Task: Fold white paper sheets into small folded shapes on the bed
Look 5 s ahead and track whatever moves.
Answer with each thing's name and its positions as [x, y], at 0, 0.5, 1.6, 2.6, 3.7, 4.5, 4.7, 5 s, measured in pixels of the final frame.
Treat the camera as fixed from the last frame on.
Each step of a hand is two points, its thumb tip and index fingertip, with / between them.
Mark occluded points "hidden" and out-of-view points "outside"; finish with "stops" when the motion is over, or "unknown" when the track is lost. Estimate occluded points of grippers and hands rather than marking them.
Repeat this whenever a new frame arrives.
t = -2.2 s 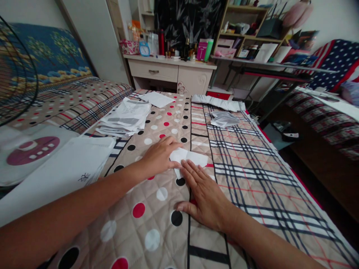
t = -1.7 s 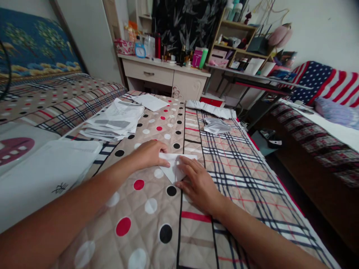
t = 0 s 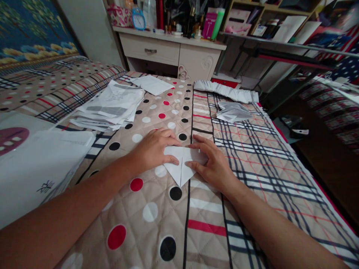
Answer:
small folded white paper: [182, 162] [182, 165] [182, 164] [181, 156] [181, 158] [191, 137] [189, 156] [187, 163]
left hand: [178, 161]/[181, 147] [180, 161]/[180, 153] [167, 167]/[169, 170] [177, 177]/[185, 163] [183, 183]/[192, 167] [189, 139]/[186, 132] [185, 145]/[181, 133] [179, 158]/[182, 148]
right hand: [187, 162]/[188, 147] [189, 160]/[188, 155] [198, 170]/[187, 166] [185, 191]/[182, 164] [211, 168]/[207, 164] [202, 138]/[202, 136] [200, 151]/[198, 148] [196, 159]/[195, 152]

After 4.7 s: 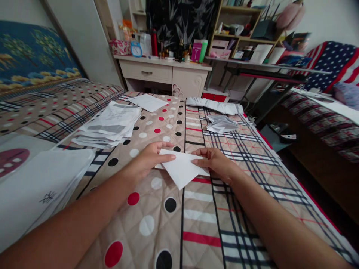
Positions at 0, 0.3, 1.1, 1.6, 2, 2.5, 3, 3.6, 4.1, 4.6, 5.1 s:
small folded white paper: [182, 167] [181, 173] [181, 181] [181, 181] [181, 180] [180, 182] [184, 156] [179, 170] [179, 172] stops
left hand: [178, 157]/[174, 146] [173, 169]/[177, 160] [164, 167]/[171, 172] [162, 168]/[170, 176] [160, 176]/[165, 179] [171, 177]/[171, 165] [177, 153]/[174, 155] [176, 161]/[179, 159] [177, 167]/[183, 163] [178, 160]/[180, 161] [174, 161]/[178, 165]
right hand: [191, 162]/[191, 159] [190, 169]/[189, 162] [195, 170]/[191, 174] [197, 172]/[190, 178] [198, 180]/[192, 182] [194, 177]/[196, 171] [193, 157]/[196, 159] [189, 164]/[186, 161] [186, 168]/[182, 165] [186, 161]/[183, 163] [183, 171]/[181, 167]

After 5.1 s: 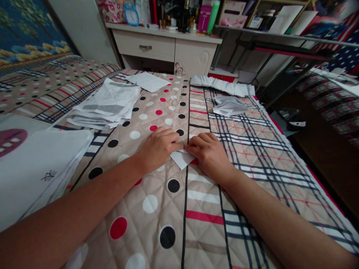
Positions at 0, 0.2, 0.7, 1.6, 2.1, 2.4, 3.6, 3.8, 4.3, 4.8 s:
small folded white paper: [182, 157] [183, 157] [183, 157] [187, 146] [187, 148] [189, 148] [185, 144] [184, 145] [186, 146] [184, 142]
left hand: [177, 144]/[181, 148] [180, 147]/[180, 149] [180, 155]/[177, 156] [183, 144]/[182, 145] [186, 143]/[189, 146] [187, 145]/[187, 148] [186, 141]/[180, 138] [187, 143]/[182, 141] [182, 140]/[177, 141] [168, 127]/[165, 131]
right hand: [186, 154]/[185, 150] [187, 154]/[185, 151] [187, 150]/[191, 155] [191, 146]/[194, 147] [193, 147]/[192, 149] [194, 148]/[191, 149] [195, 143]/[195, 145] [193, 144]/[192, 147] [194, 144]/[195, 149] [199, 141]/[199, 145]

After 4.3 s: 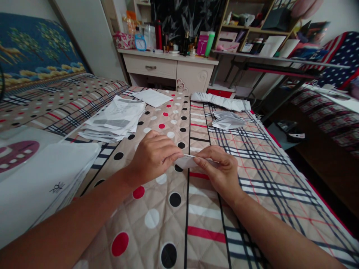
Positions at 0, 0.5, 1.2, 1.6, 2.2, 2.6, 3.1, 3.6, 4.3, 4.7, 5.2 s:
small folded white paper: [187, 160] [185, 155] [185, 161] [183, 157] [187, 158] [187, 161] [185, 152] [185, 147] [185, 159] [185, 156] [174, 139]
left hand: [183, 154]/[178, 155] [171, 142]/[168, 145] [184, 152]/[181, 156] [172, 144]/[172, 148] [190, 155]/[193, 154] [188, 156]/[189, 160] [175, 143]/[176, 146] [160, 132]/[162, 134] [183, 152]/[180, 153] [181, 149]/[177, 152] [167, 135]/[165, 137]
right hand: [194, 158]/[196, 163] [199, 155]/[199, 159] [196, 157]/[198, 163] [200, 154]/[203, 160] [198, 157]/[199, 162] [198, 160]/[197, 165] [206, 150]/[206, 157] [209, 147]/[209, 155] [199, 154]/[197, 158] [201, 153]/[197, 157] [212, 145]/[209, 148]

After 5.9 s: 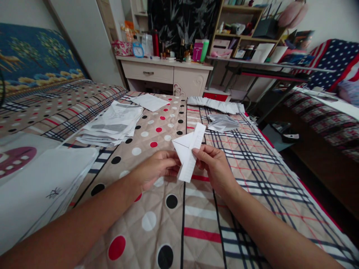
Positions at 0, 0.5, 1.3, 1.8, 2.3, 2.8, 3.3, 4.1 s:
small folded white paper: [189, 150] [186, 154] [189, 158] [188, 156] [184, 166] [184, 171] [182, 168] [185, 162]
left hand: [183, 163]/[187, 161] [179, 152]/[179, 153] [180, 154]/[181, 157] [181, 153]/[179, 152] [187, 152]/[184, 159] [185, 155]/[184, 162] [183, 157]/[183, 163] [175, 161]/[182, 142]
right hand: [193, 150]/[198, 160] [194, 149]/[193, 162] [196, 147]/[191, 156] [193, 155]/[196, 163] [186, 158]/[187, 170] [186, 158]/[185, 170] [184, 162]/[188, 172] [189, 161]/[190, 161]

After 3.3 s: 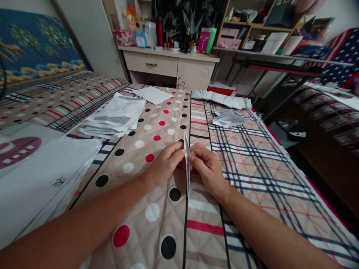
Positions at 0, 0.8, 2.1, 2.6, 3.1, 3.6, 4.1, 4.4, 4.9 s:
small folded white paper: [187, 161] [190, 156] [193, 155] [187, 151] [189, 152] [188, 155] [189, 160] [188, 163] [189, 166]
left hand: [188, 150]/[187, 157] [179, 155]/[186, 136] [180, 161]/[184, 164] [187, 159]/[184, 162] [186, 147]/[185, 154] [188, 159]/[185, 156] [183, 150]/[185, 150] [183, 151]/[183, 153] [184, 154]/[185, 157]
right hand: [189, 156]/[192, 167] [193, 155]/[194, 156] [195, 161]/[193, 160] [194, 152]/[190, 148] [188, 154]/[192, 155] [192, 149]/[192, 157] [190, 149]/[195, 161] [189, 149]/[198, 163] [188, 151]/[200, 163]

